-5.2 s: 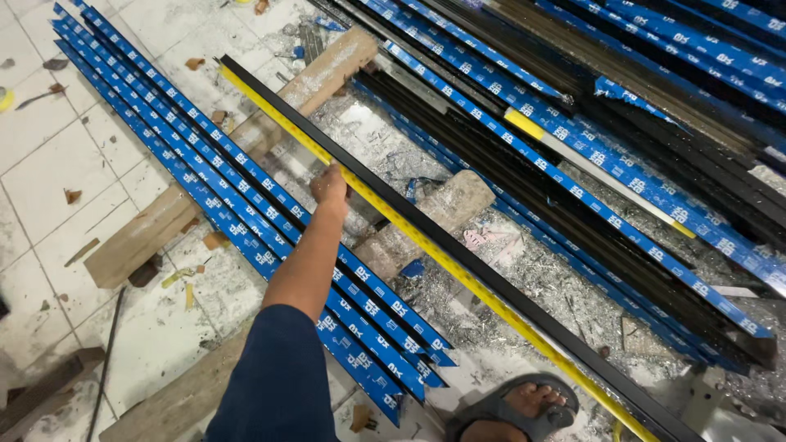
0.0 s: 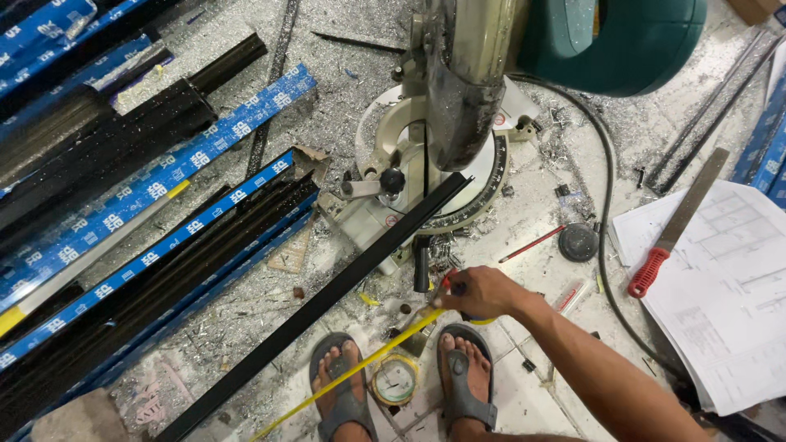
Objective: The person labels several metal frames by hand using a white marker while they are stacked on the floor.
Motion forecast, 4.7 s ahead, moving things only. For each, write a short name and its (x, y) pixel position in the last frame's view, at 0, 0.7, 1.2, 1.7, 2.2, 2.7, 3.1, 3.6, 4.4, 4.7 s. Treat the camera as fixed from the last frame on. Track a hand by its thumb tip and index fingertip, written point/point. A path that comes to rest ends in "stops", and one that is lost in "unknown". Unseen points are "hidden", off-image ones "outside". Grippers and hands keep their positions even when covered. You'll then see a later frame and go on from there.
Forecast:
black metal frame bar with blue film: (317, 307) (317, 307) (409, 291) (425, 277) (440, 230) (358, 272) (310, 313) (283, 331) (282, 331) (271, 343)
blue tape measure with yellow blade: (467, 298) (488, 308) (538, 292) stops
white marker: (569, 298) (569, 298) (569, 298) (569, 298) (569, 298) (569, 298) (574, 303) (445, 289) (417, 247) (366, 274)
black marker cap: hidden hidden hidden hidden hidden hidden (564, 335) (403, 325) (237, 335) (239, 336)
left hand: outside (335, 342)/(301, 310) (349, 339)/(333, 340) (370, 334)/(335, 320) (391, 286)/(367, 269) (272, 368)/(239, 375) (288, 352)/(266, 336) (411, 327)/(405, 332) (243, 326)/(243, 350) (245, 327)/(243, 349)
right hand: (434, 301)/(464, 303) (466, 292)/(474, 304) (473, 246)/(468, 259) (490, 235)/(483, 235) (572, 265)/(588, 259) (553, 330)/(577, 313) (568, 317)/(579, 334) (432, 306)/(436, 302) (397, 259)/(406, 246) (356, 287)/(348, 265)

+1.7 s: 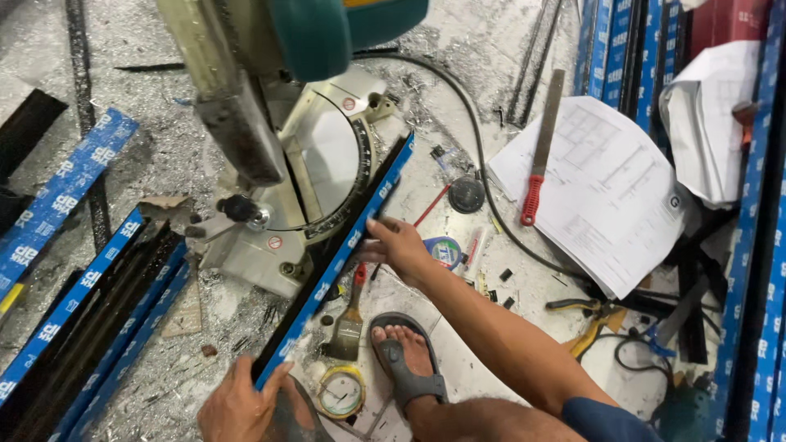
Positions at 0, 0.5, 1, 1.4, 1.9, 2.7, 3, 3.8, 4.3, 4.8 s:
black metal frame bar with blue film: (322, 285) (324, 232) (266, 302) (224, 365) (166, 409) (185, 402) (179, 419) stops
white marker: (474, 252) (474, 252) (474, 252) (470, 253) (320, 298) (280, 266) (234, 315) (224, 324) (225, 320) (226, 315)
black marker cap: hidden hidden hidden (477, 284) (300, 346) (142, 426) stops
left hand: (288, 362)/(253, 361) (292, 307)/(266, 298) (198, 440)/outside (212, 415)/(187, 408) (294, 350)/(302, 353) (142, 414)/(158, 437) (149, 413)/(161, 434) (141, 415)/(156, 435) stops
right hand: (369, 221)/(370, 221) (457, 219)/(469, 209) (466, 283)/(483, 259) (474, 266)/(488, 277) (326, 314)/(331, 309) (274, 283)/(283, 265) (244, 327)/(226, 308) (238, 330)/(220, 321) (244, 328)/(222, 320) (241, 320)/(221, 314)

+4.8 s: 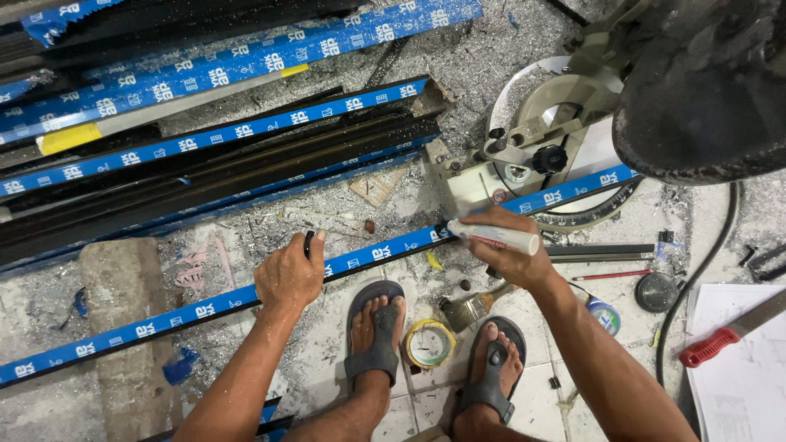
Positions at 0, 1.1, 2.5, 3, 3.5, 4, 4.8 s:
black metal frame bar with blue film: (350, 263) (352, 262) (373, 255) stops
white marker: (495, 236) (511, 231) (546, 210) (542, 215) (544, 215) (554, 210) (562, 208)
right hand: (468, 241)/(460, 223) (485, 235)/(477, 219) (512, 218)/(512, 200) (511, 223)/(507, 204) (513, 220)/(510, 201) (525, 220)/(519, 205) (528, 216)/(523, 201)

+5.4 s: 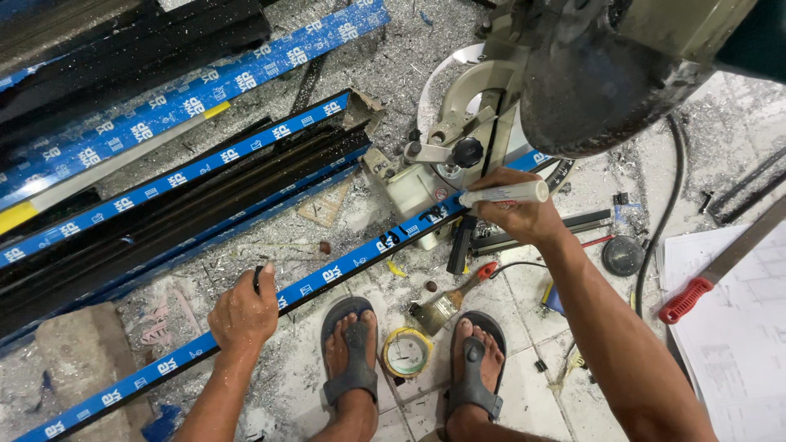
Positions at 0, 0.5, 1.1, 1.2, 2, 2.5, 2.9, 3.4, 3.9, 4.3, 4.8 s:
black metal frame bar with blue film: (327, 276) (329, 275) (338, 270) (339, 269) (339, 270) (339, 269) (339, 270) (340, 268) (339, 269) (359, 264) (359, 264)
white marker: (505, 194) (526, 181) (524, 176) (523, 176) (523, 175) (531, 173) (536, 171) (540, 168) (592, 163) (531, 268) (497, 303)
black marker cap: (258, 277) (258, 278) (257, 278) (257, 278) (257, 279) (255, 279) (255, 280) (255, 278) (253, 278) (417, 300) (438, 327)
left hand: (264, 266)/(261, 292) (259, 268)/(262, 295) (267, 267)/(253, 272) (267, 266)/(255, 276) (267, 266)/(258, 279) (267, 266)/(258, 280) (266, 266)/(260, 282) (266, 267)/(260, 284) (264, 271)/(256, 283) (428, 316)/(413, 296) (450, 341)/(429, 328)
right hand: (475, 208)/(468, 193) (492, 192)/(488, 176) (495, 189)/(489, 175) (492, 191)/(487, 175) (490, 189)/(486, 174) (504, 186)/(495, 178) (507, 181)/(501, 170) (512, 176)/(508, 163) (558, 163)/(564, 165) (498, 274)/(491, 262) (467, 312)/(455, 303)

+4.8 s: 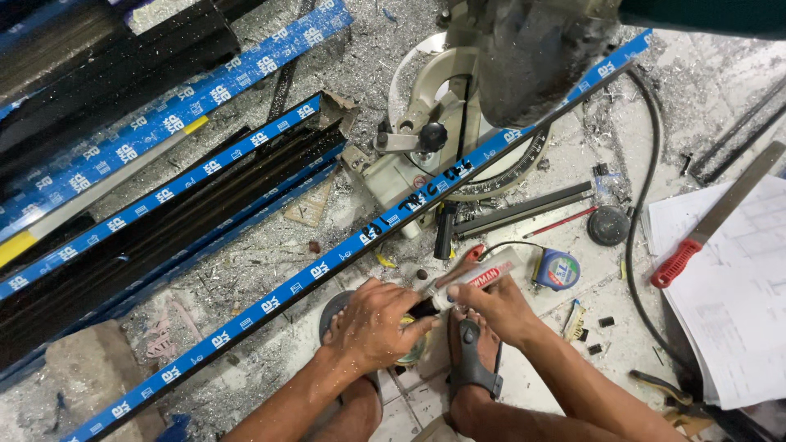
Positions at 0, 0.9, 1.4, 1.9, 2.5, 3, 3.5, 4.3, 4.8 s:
black metal frame bar with blue film: (344, 253) (298, 318) outside outside (180, 424) stops
black metal frame bar with blue film: hidden hidden outside outside outside outside (135, 432) (278, 288) (254, 298)
white marker: (479, 280) (558, 195) (424, 264) (315, 319) (225, 420) (244, 413) (452, 209) (435, 267) (419, 260)
black marker cap: (424, 308) (546, 151) (398, 225) (279, 284) (173, 397) (192, 382) (432, 167) (386, 254) (360, 304)
left hand: (434, 320)/(415, 310) (294, 333)/(281, 316) outside outside outside outside outside/(97, 418) (301, 291)/(274, 277) (336, 302)/(340, 335)
right hand: (450, 291)/(440, 285) (538, 242)/(537, 187) (454, 291)/(416, 263) (323, 315)/(291, 311) (232, 436)/(189, 419) (246, 415)/(225, 410) (475, 216)/(431, 207) (408, 275)/(404, 241) (410, 280)/(412, 270)

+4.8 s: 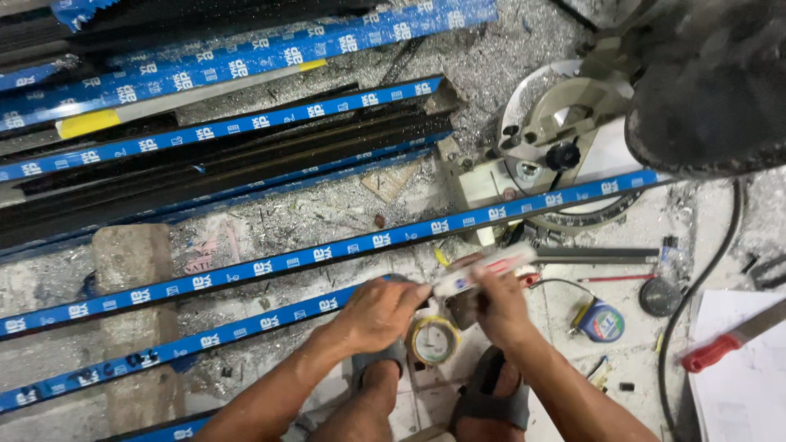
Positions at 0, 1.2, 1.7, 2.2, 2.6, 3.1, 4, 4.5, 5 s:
black metal frame bar with blue film: (338, 252) (343, 248) (345, 247) (346, 246) (346, 247) (348, 246) stops
white marker: (486, 269) (476, 229) (474, 230) (486, 231) (499, 223) (506, 222) (511, 222) (523, 219) (522, 221)
left hand: (420, 283)/(406, 316) (340, 213)/(328, 232) stops
right hand: (471, 285)/(477, 276) (448, 236)/(446, 219) (450, 235)/(445, 219) (456, 236)/(452, 221) (467, 228)/(464, 211) (475, 226)/(472, 210) (477, 229)/(475, 214) (494, 223)/(493, 208) (494, 224)/(491, 209)

